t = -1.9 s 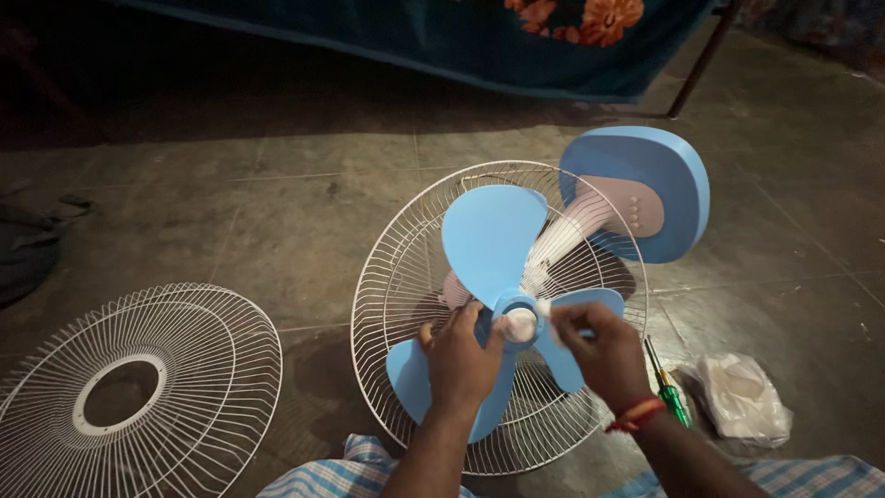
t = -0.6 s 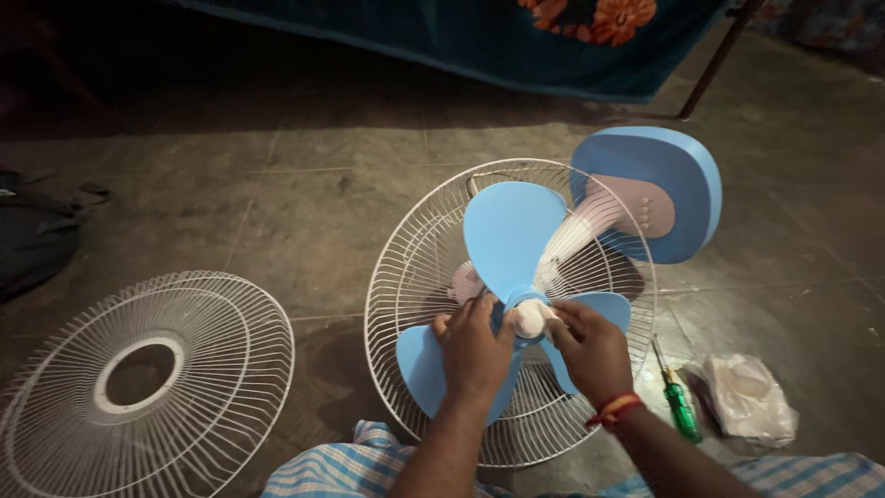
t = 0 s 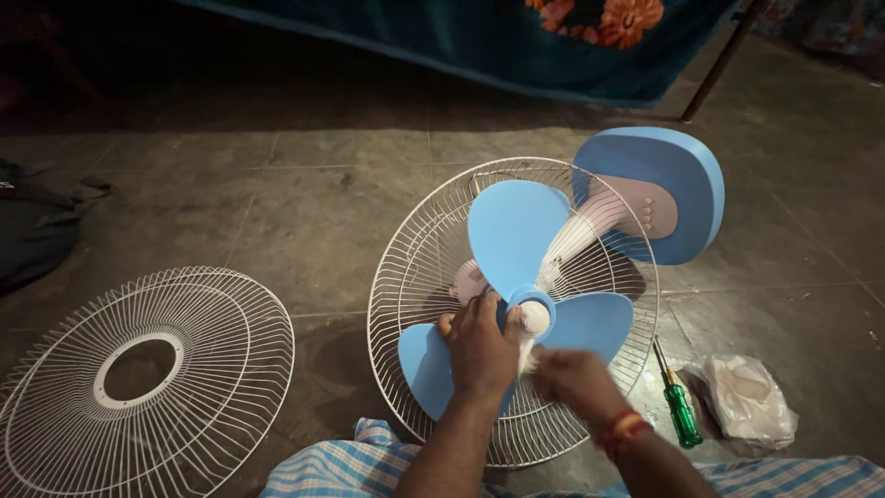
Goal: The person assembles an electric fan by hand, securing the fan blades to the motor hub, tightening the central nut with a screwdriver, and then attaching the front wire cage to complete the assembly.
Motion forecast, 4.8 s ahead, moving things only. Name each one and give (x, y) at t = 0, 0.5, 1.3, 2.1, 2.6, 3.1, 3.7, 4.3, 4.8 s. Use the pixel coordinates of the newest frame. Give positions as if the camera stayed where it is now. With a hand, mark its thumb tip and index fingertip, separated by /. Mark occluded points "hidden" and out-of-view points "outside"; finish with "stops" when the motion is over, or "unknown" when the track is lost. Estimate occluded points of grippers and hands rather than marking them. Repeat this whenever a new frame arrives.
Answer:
white wiping cloth: (527, 356) (549, 272) (547, 302) (502, 263) (495, 209) (510, 277) (574, 310) (615, 391) (634, 437)
right hand: (531, 356)/(526, 365) (547, 312)/(535, 299) (560, 328)/(554, 314) (519, 274)/(512, 271) (518, 214)/(510, 206) (527, 282)/(524, 279) (589, 319)/(590, 302) (633, 396)/(641, 401) (560, 360)/(562, 324)

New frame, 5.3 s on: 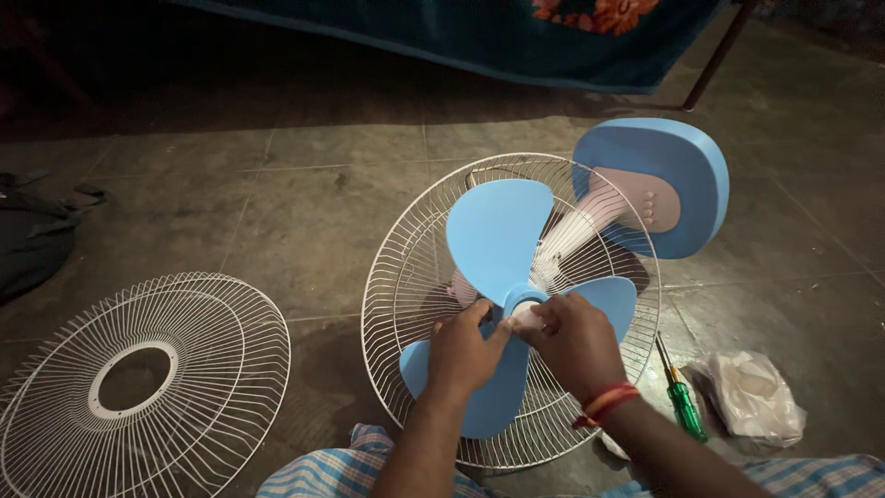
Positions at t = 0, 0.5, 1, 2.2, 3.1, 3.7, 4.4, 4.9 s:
left hand: (511, 322)/(495, 310) (513, 322)/(487, 298) (514, 319)/(491, 304) (510, 306)/(492, 304) (515, 318)/(493, 304) (499, 309)/(490, 308) (501, 305)/(488, 307) (508, 312)/(497, 311)
right hand: (520, 328)/(541, 316) (542, 317)/(541, 289) (539, 322)/(540, 315) (531, 315)/(544, 316) (529, 321)/(548, 312) (536, 343)/(512, 328) (523, 335)/(533, 312) (534, 359)/(536, 324)

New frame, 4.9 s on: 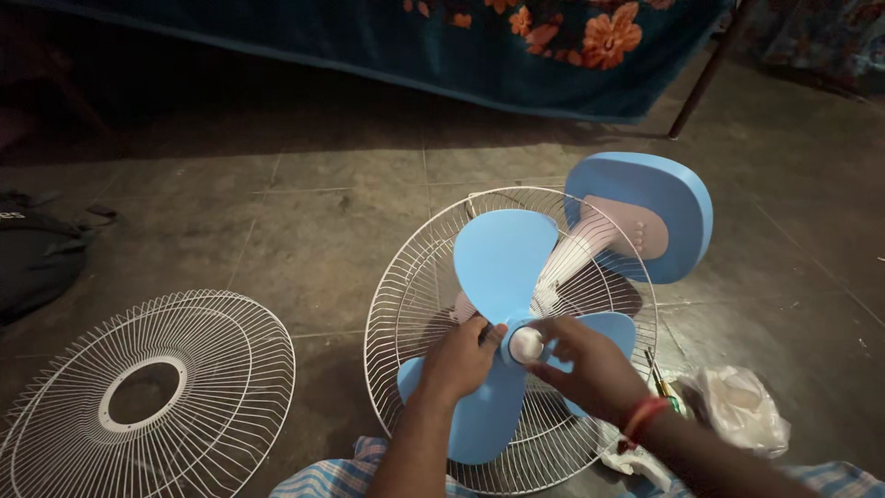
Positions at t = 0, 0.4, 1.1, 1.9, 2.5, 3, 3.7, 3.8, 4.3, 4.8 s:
right hand: (531, 372)/(532, 337) (515, 342)/(539, 341) (517, 369)/(512, 338) (527, 367)/(521, 347) (512, 334)/(539, 328) (527, 357)/(513, 342) (515, 335)/(543, 334) (515, 344)/(543, 337) (530, 361)/(520, 347) (511, 339)/(541, 337)

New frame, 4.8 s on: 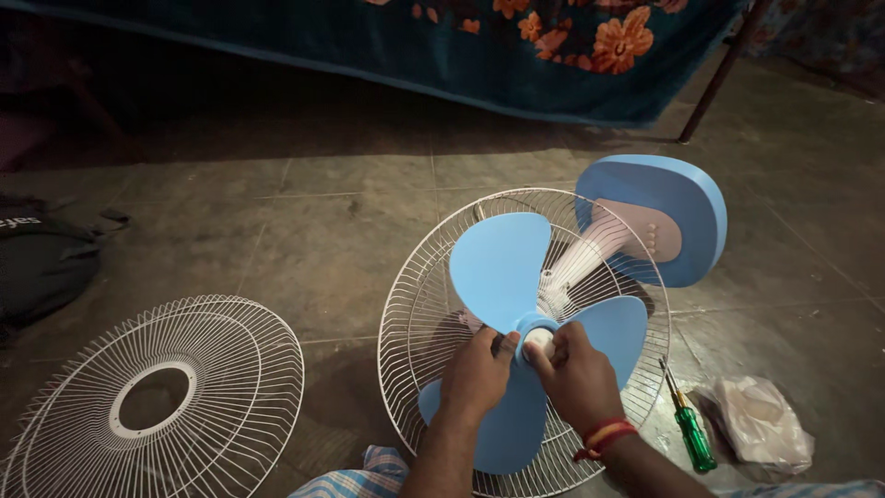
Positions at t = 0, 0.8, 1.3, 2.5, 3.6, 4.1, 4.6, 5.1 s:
left hand: (516, 332)/(501, 335) (516, 335)/(502, 343) (514, 332)/(503, 334) (518, 341)/(501, 339) (562, 367)/(549, 336) (552, 361)/(545, 335) (520, 347)/(529, 339) (525, 340)/(525, 323)
right hand: (526, 347)/(557, 345) (552, 357)/(574, 340) (532, 358)/(543, 343) (539, 366)/(543, 349) (595, 343)/(612, 333) (591, 362)/(610, 306) (592, 372)/(614, 311) (530, 369)/(549, 344)

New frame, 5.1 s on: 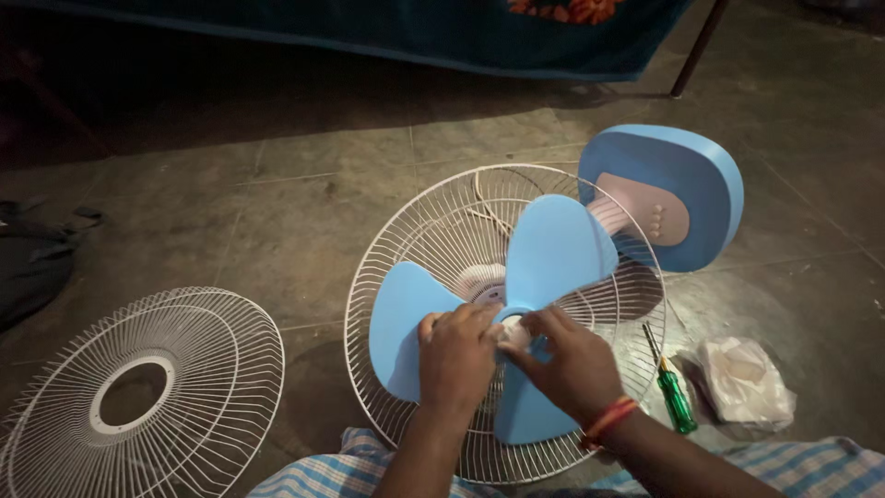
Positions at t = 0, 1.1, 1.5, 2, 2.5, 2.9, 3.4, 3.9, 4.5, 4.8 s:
left hand: (498, 324)/(498, 306) (488, 324)/(491, 306) (486, 324)/(488, 305) (490, 318)/(487, 305) (487, 317)/(480, 308) (493, 316)/(470, 334) (487, 313)/(468, 323) stops
right hand: (503, 353)/(523, 326) (500, 352)/(512, 327) (508, 357)/(503, 330) (499, 348)/(517, 331) (508, 350)/(523, 313) (505, 339)/(536, 335) (503, 340)/(512, 319) (503, 342)/(506, 327) (509, 331)/(532, 310) (496, 337)/(513, 323)

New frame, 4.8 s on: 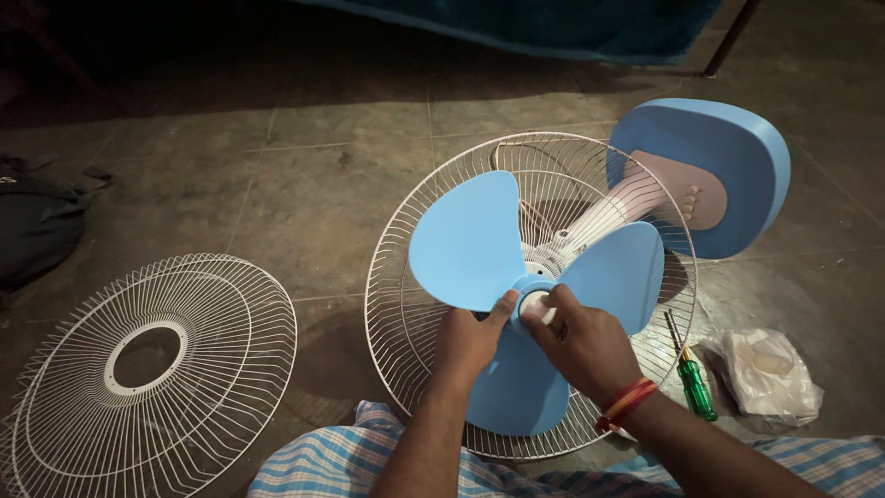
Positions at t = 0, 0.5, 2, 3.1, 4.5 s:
right hand: (528, 321)/(546, 307) (539, 329)/(540, 316) (552, 334)/(528, 323) (536, 332)/(533, 319) (541, 330)/(538, 313)

